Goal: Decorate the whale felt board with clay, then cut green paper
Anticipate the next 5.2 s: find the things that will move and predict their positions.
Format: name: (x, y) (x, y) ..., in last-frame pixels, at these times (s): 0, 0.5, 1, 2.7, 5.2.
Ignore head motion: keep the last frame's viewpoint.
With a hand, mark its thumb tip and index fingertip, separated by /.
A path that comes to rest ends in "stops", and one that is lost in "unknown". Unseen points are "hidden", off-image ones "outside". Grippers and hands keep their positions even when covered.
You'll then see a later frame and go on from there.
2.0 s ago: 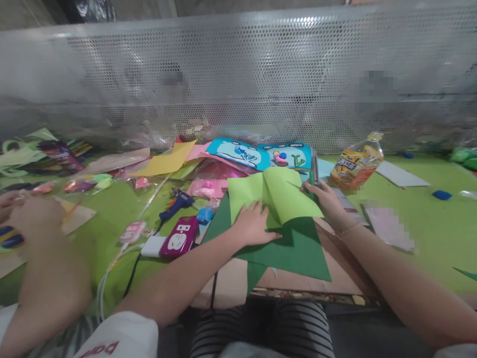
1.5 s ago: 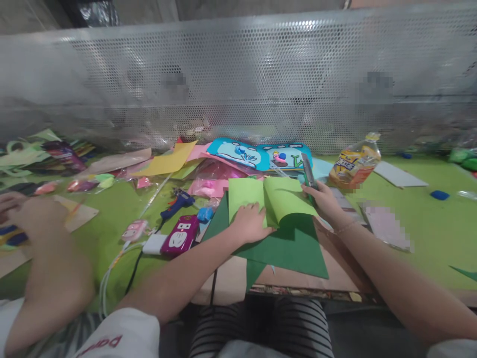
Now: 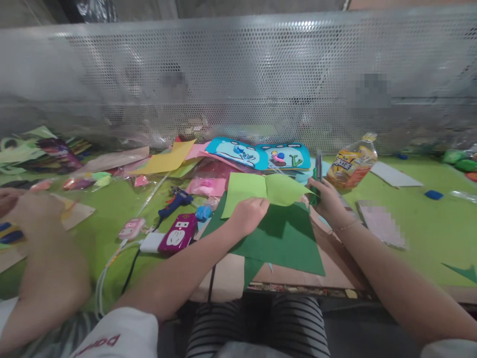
light green paper sheet: (266, 190) (273, 187) (273, 175) (263, 214) (241, 230)
green utility knife: (317, 176) (341, 163) (323, 170) (305, 201) (298, 213)
left hand: (260, 207)/(263, 209) (262, 203)/(264, 205) (260, 189)/(248, 201) (234, 195)/(237, 192) unknown
right hand: (306, 179)/(311, 182) (323, 173)/(325, 173) (310, 179)/(313, 179) (294, 186)/(290, 187) (288, 217)/(279, 209)

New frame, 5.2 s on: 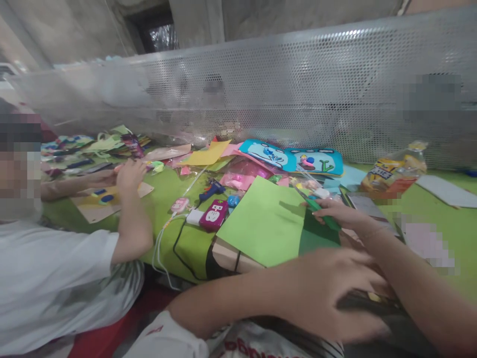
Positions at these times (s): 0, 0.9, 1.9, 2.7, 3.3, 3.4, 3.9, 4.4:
light green paper sheet: (265, 221) (285, 226) (289, 229) (294, 241) stops
green utility knife: (322, 213) (346, 297) (315, 320) (301, 300) stops
right hand: (311, 214)/(302, 207) (333, 289)/(331, 265) (319, 314)/(301, 311) (295, 306)/(293, 309) stops

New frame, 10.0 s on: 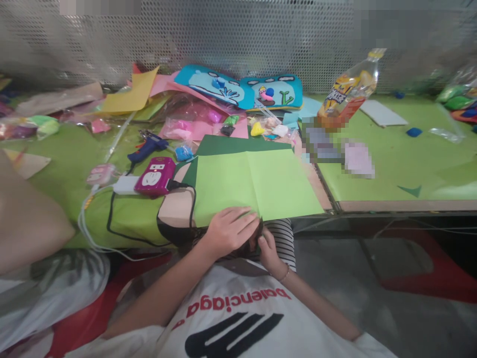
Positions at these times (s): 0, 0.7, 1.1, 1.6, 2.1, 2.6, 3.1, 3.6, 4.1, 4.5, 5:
left hand: (254, 227)/(259, 223) (254, 226)/(259, 223) (254, 227)/(258, 223) (255, 227)/(259, 223) (254, 227)/(258, 223) (254, 227)/(259, 222) (255, 227)/(259, 224) (255, 230)/(260, 225) (254, 223)/(260, 211) (253, 220)/(260, 207) (252, 220)/(260, 207)

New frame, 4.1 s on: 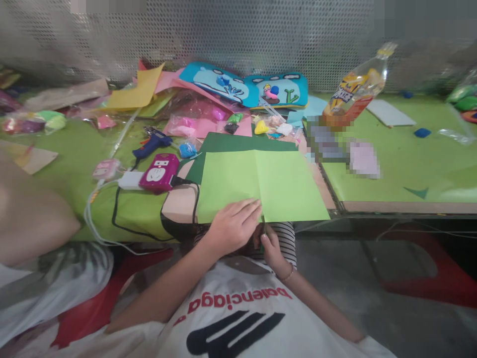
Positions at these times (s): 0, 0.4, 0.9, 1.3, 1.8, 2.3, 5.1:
left hand: (257, 221)/(263, 209) (256, 218)/(263, 205) (255, 218)/(263, 205) (256, 218)/(263, 205) (256, 218)/(264, 206) (257, 218)/(264, 205) outside/(26, 151)
right hand: (260, 234)/(257, 240) (260, 233)/(256, 239) (260, 233)/(256, 239) (261, 232)/(256, 240) (261, 232)/(256, 239) (261, 234)/(256, 241) (269, 151)/(266, 141)

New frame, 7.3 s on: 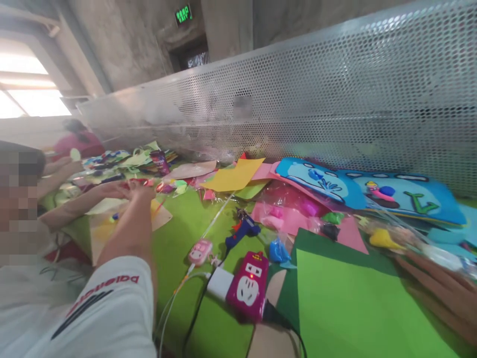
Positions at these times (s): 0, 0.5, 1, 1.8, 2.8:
light green paper sheet: (365, 313) (365, 313) (365, 313) outside (345, 251)
red-handled scissors: (142, 183) (214, 150) outside outside outside
left hand: (156, 191)/(151, 187) (212, 159)/(215, 154) outside (406, 309)/(373, 289) (358, 238)/(341, 231)

